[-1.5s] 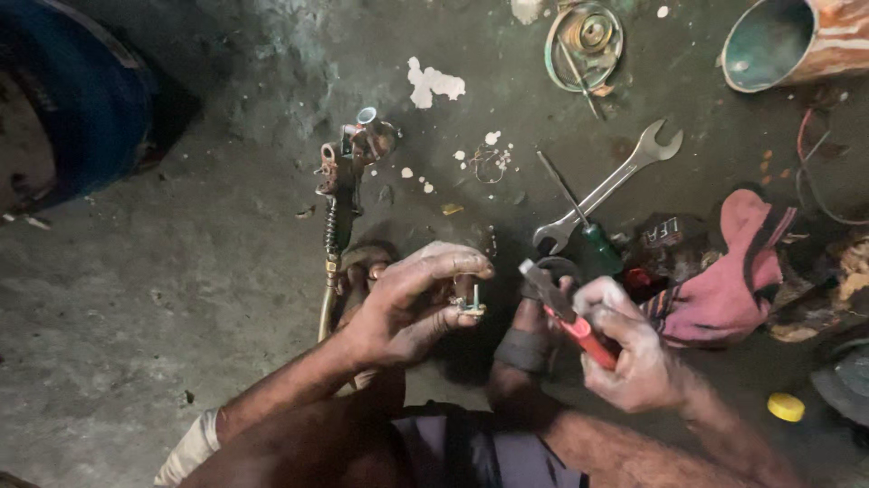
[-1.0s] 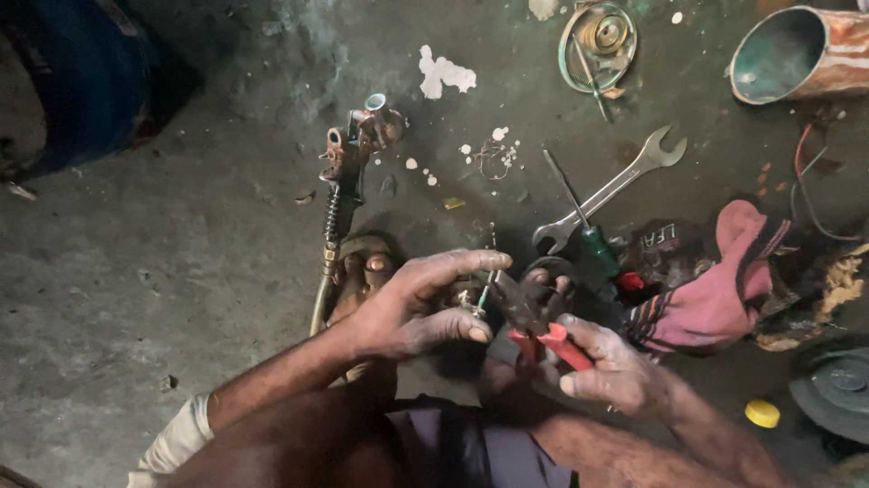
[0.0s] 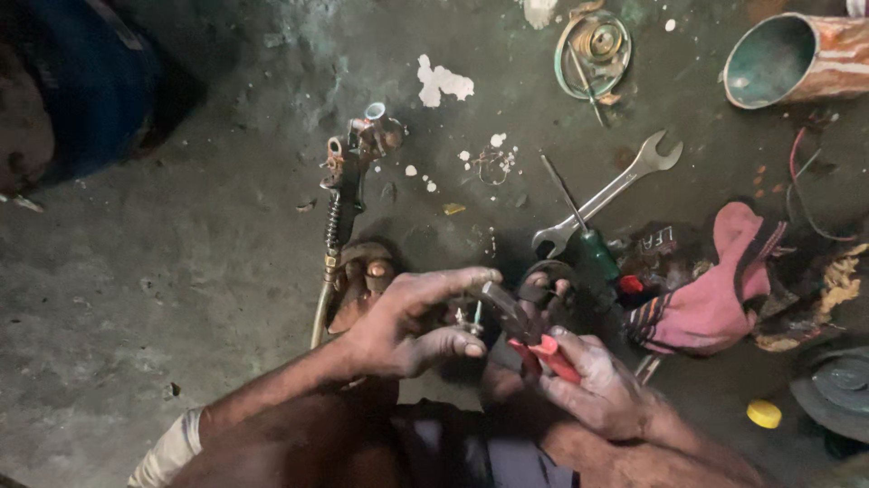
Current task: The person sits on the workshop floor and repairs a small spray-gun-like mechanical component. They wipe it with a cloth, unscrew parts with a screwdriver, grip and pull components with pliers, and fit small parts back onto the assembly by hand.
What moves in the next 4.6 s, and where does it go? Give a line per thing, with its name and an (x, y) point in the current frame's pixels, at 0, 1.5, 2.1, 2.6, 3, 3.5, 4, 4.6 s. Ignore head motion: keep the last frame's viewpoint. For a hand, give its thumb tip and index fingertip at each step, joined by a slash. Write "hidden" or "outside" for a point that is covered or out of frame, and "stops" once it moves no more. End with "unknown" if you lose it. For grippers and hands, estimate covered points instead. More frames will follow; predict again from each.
red-handled pliers: (532, 336) (556, 332) (537, 350) (534, 363) (530, 375) (527, 363) (521, 377) (544, 358)
small metal spray gun part with pin: (470, 316) (465, 300) (453, 286) (451, 299) (444, 325) (427, 325) (423, 340) (373, 306)
left hand: (478, 353)/(494, 277) (472, 328)/(485, 272) (454, 303)/(463, 270) (460, 327)/(464, 293) (459, 357)/(457, 322) (449, 345)/(437, 322) (429, 352)/(426, 333) (383, 336)/(382, 282)
right hand: (545, 384)/(518, 343) (555, 380)/(548, 344) (588, 425)/(538, 378) (584, 434)/(538, 397) (583, 445)/(548, 389) (572, 412)/(573, 379) (570, 440)/(562, 401) (606, 415)/(580, 360)

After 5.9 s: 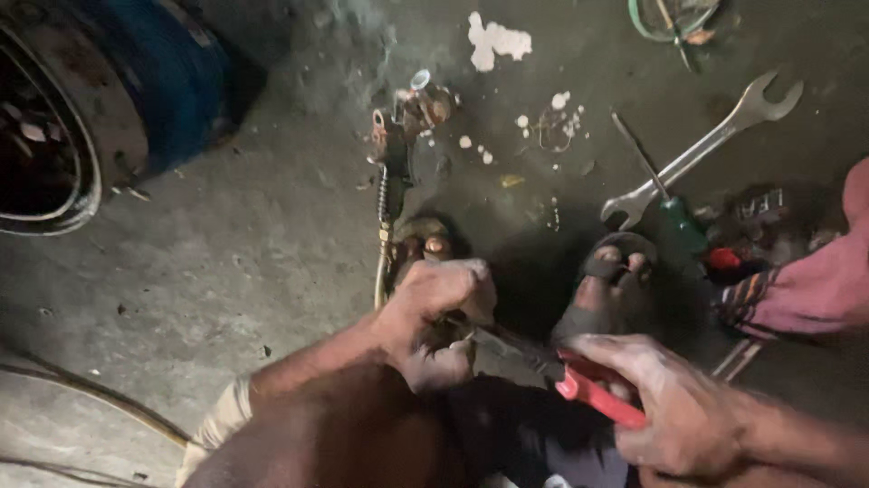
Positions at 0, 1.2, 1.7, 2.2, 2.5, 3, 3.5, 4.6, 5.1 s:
red-handled pliers: (568, 373) (574, 358) (580, 362) (707, 313) (647, 260) (607, 250) (605, 252) (604, 239) (604, 239)
small metal spray gun part with pin: (459, 323) (461, 325) (466, 326) (275, 288) (393, 281) (466, 289) (528, 278) (564, 281) (566, 289)
left hand: (472, 345)/(472, 325) (470, 339)/(461, 321) (472, 336)/(462, 323) (301, 300)/(300, 265) (402, 326)/(420, 243) (454, 344)/(481, 268) (504, 338)/(539, 234) (527, 274)/(569, 249) (527, 285)/(533, 253)
right hand: (617, 431)/(558, 345) (625, 402)/(601, 314) (624, 417)/(585, 324) (681, 342)/(682, 276) (670, 310)/(674, 237) (610, 294)/(621, 232) (566, 315)/(581, 259) (589, 294)/(590, 267) (590, 306)/(580, 266)

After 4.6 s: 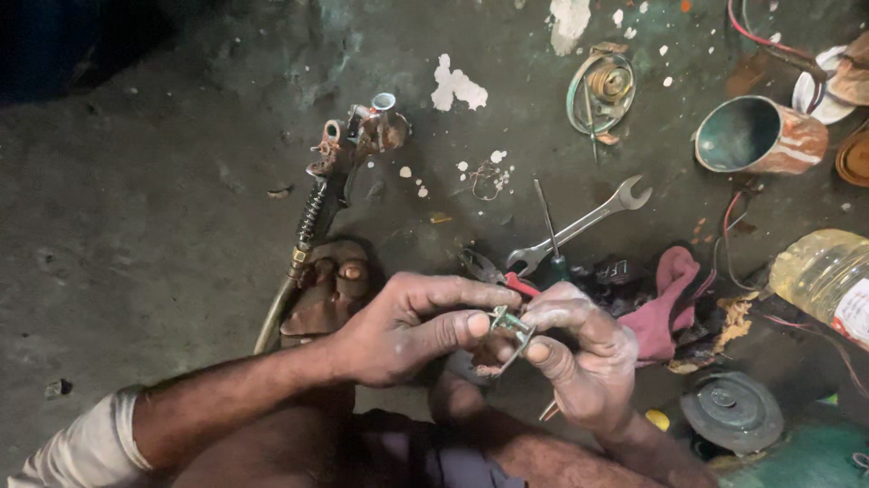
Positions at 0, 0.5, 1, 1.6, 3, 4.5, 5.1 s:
small metal spray gun part with pin: (509, 335) (515, 344) (500, 354) (513, 339) (513, 330) (497, 345) (491, 340)
left hand: (479, 326)/(513, 304) (479, 337)/(497, 310) (470, 362)/(486, 341) (506, 366)/(515, 313) (496, 345)/(512, 307) (488, 382)/(516, 335) (483, 348)/(507, 321)
right hand: (532, 350)/(530, 324) (529, 360)/(524, 322) (497, 374)/(508, 334) (521, 339)/(536, 326) (514, 339)/(560, 257) (504, 360)/(502, 349) (511, 351)/(507, 351)

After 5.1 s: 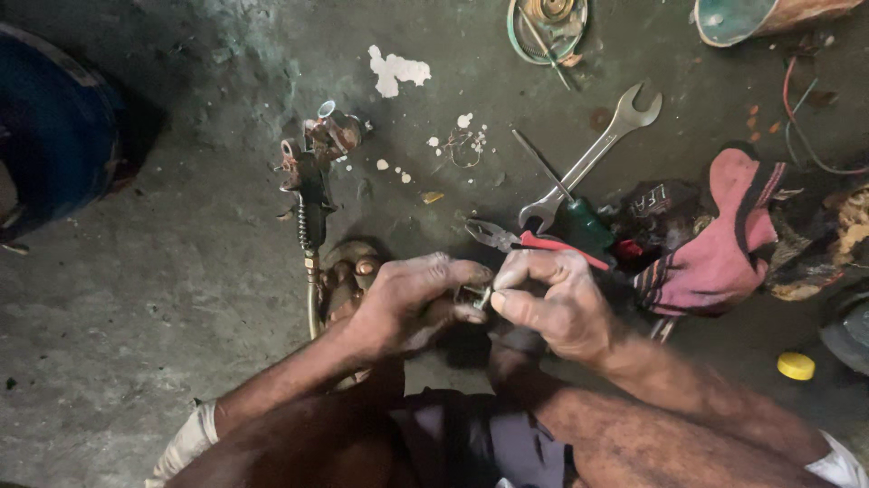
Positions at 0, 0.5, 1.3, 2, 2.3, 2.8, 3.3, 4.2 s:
small metal spray gun part with pin: (475, 296) (467, 291) (468, 291) (469, 291) (469, 284) (482, 311) (435, 287) (457, 301)
left hand: (469, 305)/(481, 273) (471, 314)/(469, 285) (467, 306)/(465, 284) (470, 313)/(469, 288) (471, 300)/(471, 278) (457, 325)/(469, 291) (436, 298)/(440, 272) (455, 317)/(458, 291)
right hand: (499, 303)/(499, 303) (500, 297)/(502, 289) (494, 309)/(491, 297) (500, 298)/(504, 296) (498, 314)/(501, 309) (510, 313)/(502, 326) (514, 293)/(491, 308) (483, 312)/(491, 313)

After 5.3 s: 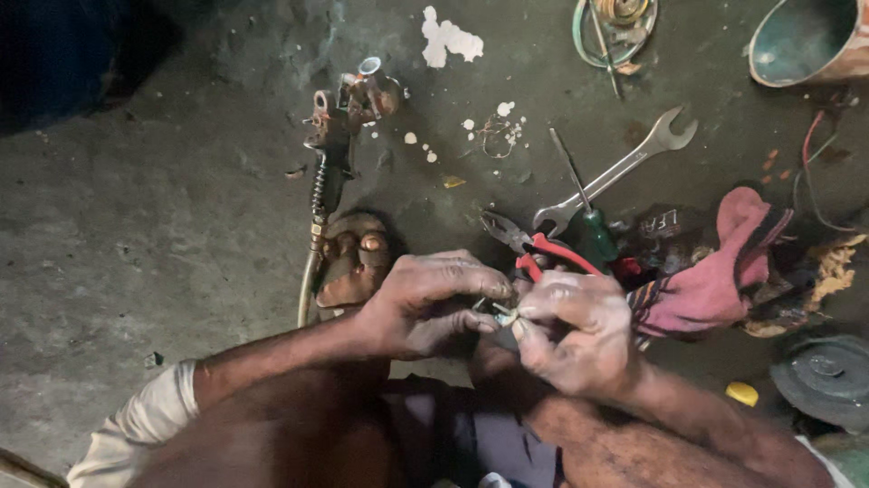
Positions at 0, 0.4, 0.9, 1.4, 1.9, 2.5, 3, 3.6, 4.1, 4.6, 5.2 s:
red-handled pliers: (534, 251) (534, 251) (534, 251) (534, 251) (534, 251) (534, 251) (534, 251) (536, 249) (549, 323) (549, 349) (551, 348)
small metal spray gun part with pin: (497, 312) (489, 297) (498, 318) (489, 325) (483, 313) (481, 328) (477, 303) (449, 262) (449, 270) (452, 296) (455, 292)
left hand: (487, 326)/(500, 289) (485, 310)/(497, 285) (487, 354)/(506, 291) (494, 350)/(468, 325) (486, 343)/(486, 299) (487, 354)/(497, 318) (485, 330)/(495, 303) (427, 276)/(473, 252) (460, 304)/(475, 262) (458, 333)/(475, 293) (463, 325)/(486, 291)
right hand: (519, 325)/(528, 317) (517, 304)/(510, 293) (522, 327)/(513, 341) (519, 335)/(522, 327) (512, 346)/(515, 330) (509, 344)/(502, 351) (524, 325)/(504, 310) (563, 286)/(560, 254) (598, 397)/(561, 354) (608, 423)/(567, 380) (623, 419)/(556, 376)

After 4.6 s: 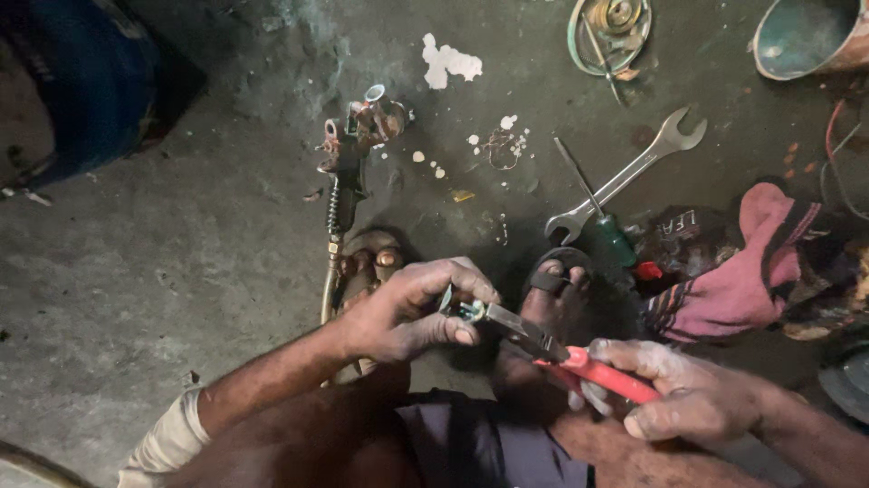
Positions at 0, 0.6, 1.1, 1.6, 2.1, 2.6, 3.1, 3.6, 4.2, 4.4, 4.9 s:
red-handled pliers: (568, 358) (569, 356) (581, 360) (559, 343) (565, 362) (552, 337) (544, 370) (538, 334) (573, 306) (562, 307) (561, 341)
small metal spray gun part with pin: (463, 306) (466, 303) (477, 314) (470, 279) (450, 309) (440, 320) (433, 329) (428, 310) (442, 304) (412, 301) (432, 312)
left hand: (471, 343)/(487, 303) (475, 334)/(497, 301) (479, 335)/(489, 305) (486, 347)/(505, 274) (453, 346)/(468, 307) (460, 341)/(445, 316) (447, 352)/(433, 326) (439, 328)/(431, 300) (465, 333)/(451, 299) (447, 314)/(439, 297) (463, 338)/(442, 303)
right hand: (633, 432)/(589, 389) (645, 427)/(576, 385) (623, 426)/(574, 382) (627, 402)/(567, 387) (616, 414)/(572, 358) (602, 368)/(579, 298) (584, 424)/(553, 335) (592, 389)/(543, 295) (638, 317)/(616, 265) (615, 367)/(566, 280) (608, 386)/(584, 332)

